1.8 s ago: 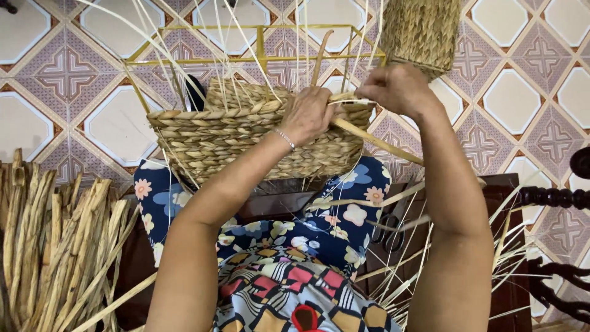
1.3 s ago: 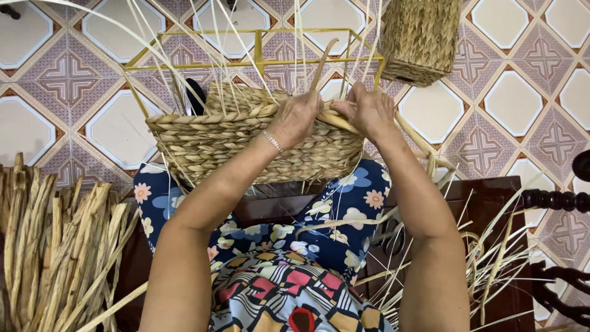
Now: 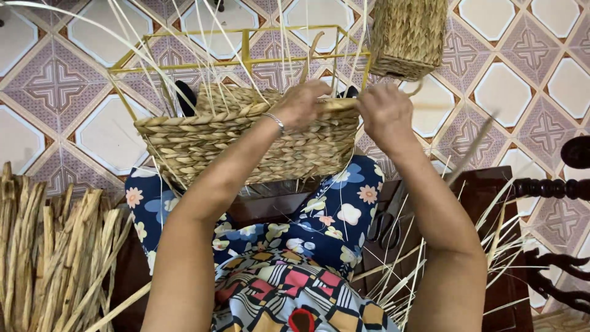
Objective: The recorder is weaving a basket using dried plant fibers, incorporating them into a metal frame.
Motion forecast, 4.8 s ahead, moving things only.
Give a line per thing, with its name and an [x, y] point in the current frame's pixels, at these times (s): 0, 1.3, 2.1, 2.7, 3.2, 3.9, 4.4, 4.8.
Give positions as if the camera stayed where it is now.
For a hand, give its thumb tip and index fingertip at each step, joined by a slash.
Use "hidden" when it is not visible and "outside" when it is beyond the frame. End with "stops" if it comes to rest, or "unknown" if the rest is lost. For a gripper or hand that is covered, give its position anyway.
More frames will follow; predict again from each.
partly woven basket on yellow metal frame: [247, 127] [240, 128] [243, 127] [241, 125] [235, 124] [238, 124] [232, 127] [232, 124]
long flat dried fiber strand: [433, 109] [413, 150] [371, 112] [425, 134] [362, 107] [357, 112] [354, 115] [366, 115]
shorter flat dried fiber strand: [346, 104] [345, 111] [459, 96] [430, 109] [364, 106] [398, 106] [370, 46] [382, 55]
left hand: [322, 105]/[331, 92] [324, 97]/[325, 80] [344, 126]/[344, 109] [340, 105]/[337, 103] [340, 86]/[332, 70] [343, 106]/[345, 101] [339, 90]/[336, 75] [349, 98]/[344, 88]
right hand: [353, 109]/[358, 104] [346, 119]/[358, 113] [363, 88]/[375, 83] [343, 102]/[365, 98] [356, 108]/[369, 107] [387, 117]/[403, 113] [357, 116]/[354, 105] [360, 81]/[357, 65]

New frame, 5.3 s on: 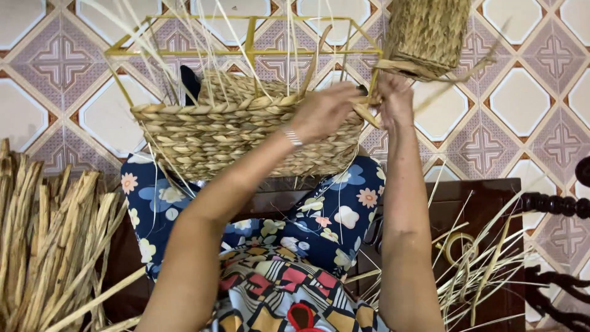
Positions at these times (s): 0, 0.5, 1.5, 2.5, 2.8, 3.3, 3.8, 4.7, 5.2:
partly woven basket on yellow metal frame: [244, 122] [252, 117] [252, 106] [253, 100] [260, 97] [251, 112] [260, 116] [251, 117] [248, 113]
long flat dried fiber strand: [369, 116] [379, 122] [420, 117] [420, 117] [420, 117] [422, 159] [420, 173] [416, 182] [408, 176]
shorter flat dried fiber strand: [410, 69] [418, 70] [402, 46] [400, 65] [393, 71] [411, 69] [397, 115] stops
thin white reed strip: hidden hidden hidden hidden hidden hidden hidden [445, 245] [475, 215]
left hand: [351, 105]/[356, 97] [367, 103]/[371, 103] [367, 38]/[364, 47] [372, 75]/[373, 42] [356, 54]/[348, 31] [360, 98]/[353, 99] [355, 101]/[344, 100] stops
right hand: [381, 80]/[378, 75] [385, 77]/[380, 84] [392, 81]/[382, 85] [417, 72]/[407, 77] [408, 92]/[404, 92] [439, 89]/[448, 74] [443, 114]/[425, 110] [432, 245]/[436, 247] [438, 249]/[440, 250]

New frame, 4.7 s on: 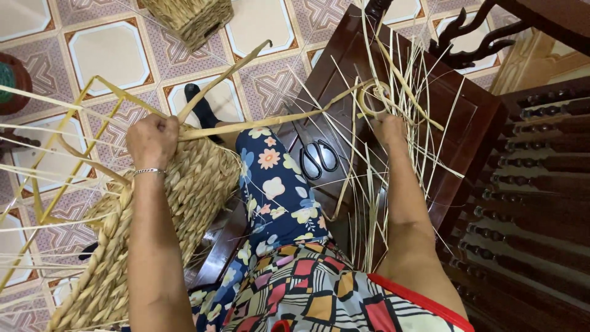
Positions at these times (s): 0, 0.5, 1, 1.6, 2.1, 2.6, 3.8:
long flat dried fiber strand: [277, 120] [271, 120] [276, 95] [240, 102] stops
shorter flat dried fiber strand: [226, 76] [222, 79] [217, 78] [195, 84] stops
thin white reed strip: [383, 111] [377, 67] [437, 13] [325, 76] [90, 131] [151, 97] [248, 215]
left hand: [173, 119]/[168, 123] [176, 115]/[172, 121] [181, 106]/[174, 114] [257, 122]/[263, 109] [103, 153]/[108, 141] [151, 164]/[158, 158] [193, 213]/[199, 194]
right hand: [371, 125]/[377, 121] [378, 122]/[380, 121] outside outside outside [232, 57]/[233, 56] unknown

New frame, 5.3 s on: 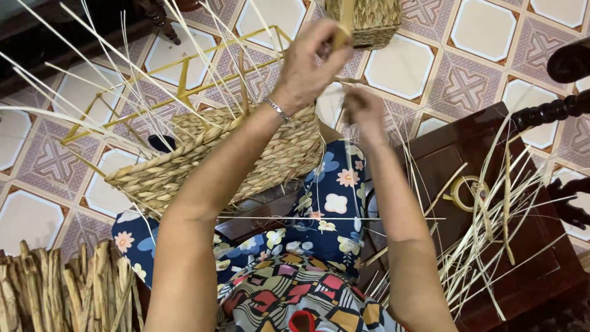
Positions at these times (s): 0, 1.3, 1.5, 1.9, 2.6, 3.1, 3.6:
partly woven basket on yellow metal frame: [210, 143] [210, 148] [212, 151] [207, 152] [207, 156] [213, 160] [203, 174]
long flat dried fiber strand: [344, 28] [399, 74] [397, 53] [319, 188] [325, 206] stops
shorter flat dried fiber strand: [348, 81] [297, 91] [225, 96] [302, 69] [294, 83] [292, 125] [253, 156]
left hand: [345, 47]/[340, 37] [290, 90]/[292, 90] [272, 100]/[278, 101] [311, 159]/[320, 146] [309, 107]/[293, 89] [303, 155]/[307, 153] [198, 185]/[205, 183]
right hand: [350, 96]/[347, 88] [321, 95]/[318, 95] [321, 91]/[320, 97] [316, 89]/[313, 87] [312, 84]/[306, 92] [321, 87]/[323, 84] [331, 106]/[324, 93]

